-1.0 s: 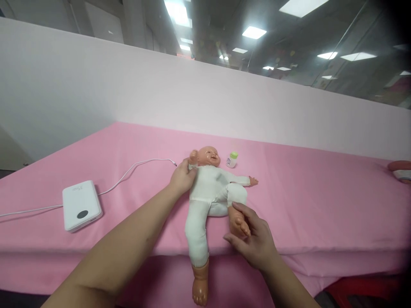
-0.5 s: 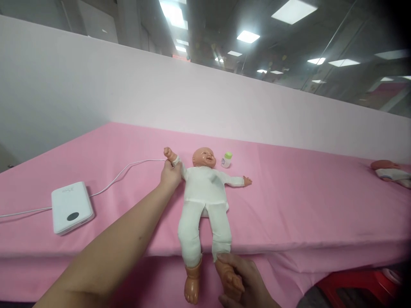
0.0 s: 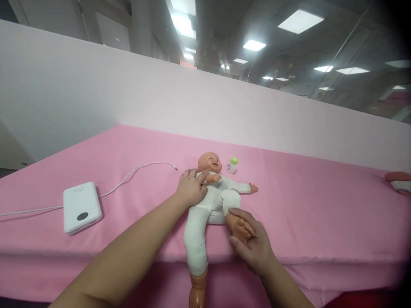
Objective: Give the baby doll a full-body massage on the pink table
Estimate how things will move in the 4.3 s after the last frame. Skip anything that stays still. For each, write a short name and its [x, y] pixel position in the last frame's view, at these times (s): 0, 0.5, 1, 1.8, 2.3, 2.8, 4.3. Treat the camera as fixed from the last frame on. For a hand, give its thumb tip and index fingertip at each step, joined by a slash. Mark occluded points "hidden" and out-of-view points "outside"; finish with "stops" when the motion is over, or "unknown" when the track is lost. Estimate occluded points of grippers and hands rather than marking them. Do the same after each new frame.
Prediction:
left hand: [202, 185]/[208, 170] [202, 181]/[203, 167] [183, 166]/[181, 168] [199, 183]/[204, 171] [195, 171]/[193, 167] [182, 165]/[180, 164] [187, 165]/[186, 166]
right hand: [230, 234]/[230, 210] [223, 222]/[226, 205] [232, 292]/[228, 264] [224, 220]/[221, 205] [234, 243]/[235, 237] [236, 276]/[232, 259] [234, 288]/[232, 265]

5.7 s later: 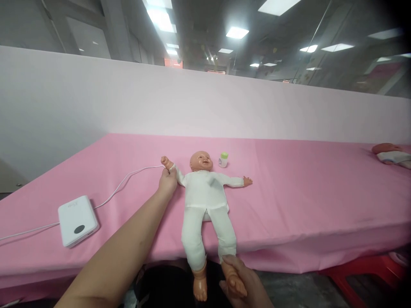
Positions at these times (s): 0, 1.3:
right hand: [223, 283]/[223, 261] [228, 274]/[229, 248]

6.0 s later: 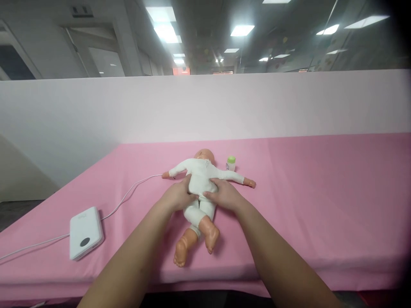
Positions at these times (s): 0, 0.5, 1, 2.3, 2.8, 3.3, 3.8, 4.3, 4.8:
baby doll in white outfit: [202, 182] [201, 183] [201, 184] [205, 186] [206, 189] [206, 189] [205, 191] stops
left hand: [196, 197]/[194, 176] [196, 203]/[192, 174] [194, 208]/[192, 177] [203, 194]/[205, 198] [202, 195]/[204, 195] [202, 195]/[205, 188] [204, 195]/[202, 195] [202, 191]/[204, 183] [202, 192]/[201, 177]

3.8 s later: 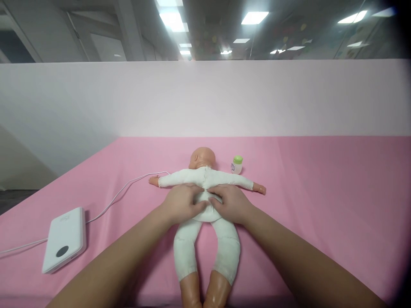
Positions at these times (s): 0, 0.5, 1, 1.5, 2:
left hand: [205, 200]/[202, 199] [202, 195]/[205, 185] [203, 196]/[202, 178] [202, 199]/[203, 174] [192, 182]/[188, 178]
right hand: [212, 197]/[206, 194] [213, 192]/[206, 190] [213, 195]/[208, 180] [211, 197]/[209, 175] [215, 185]/[216, 175]

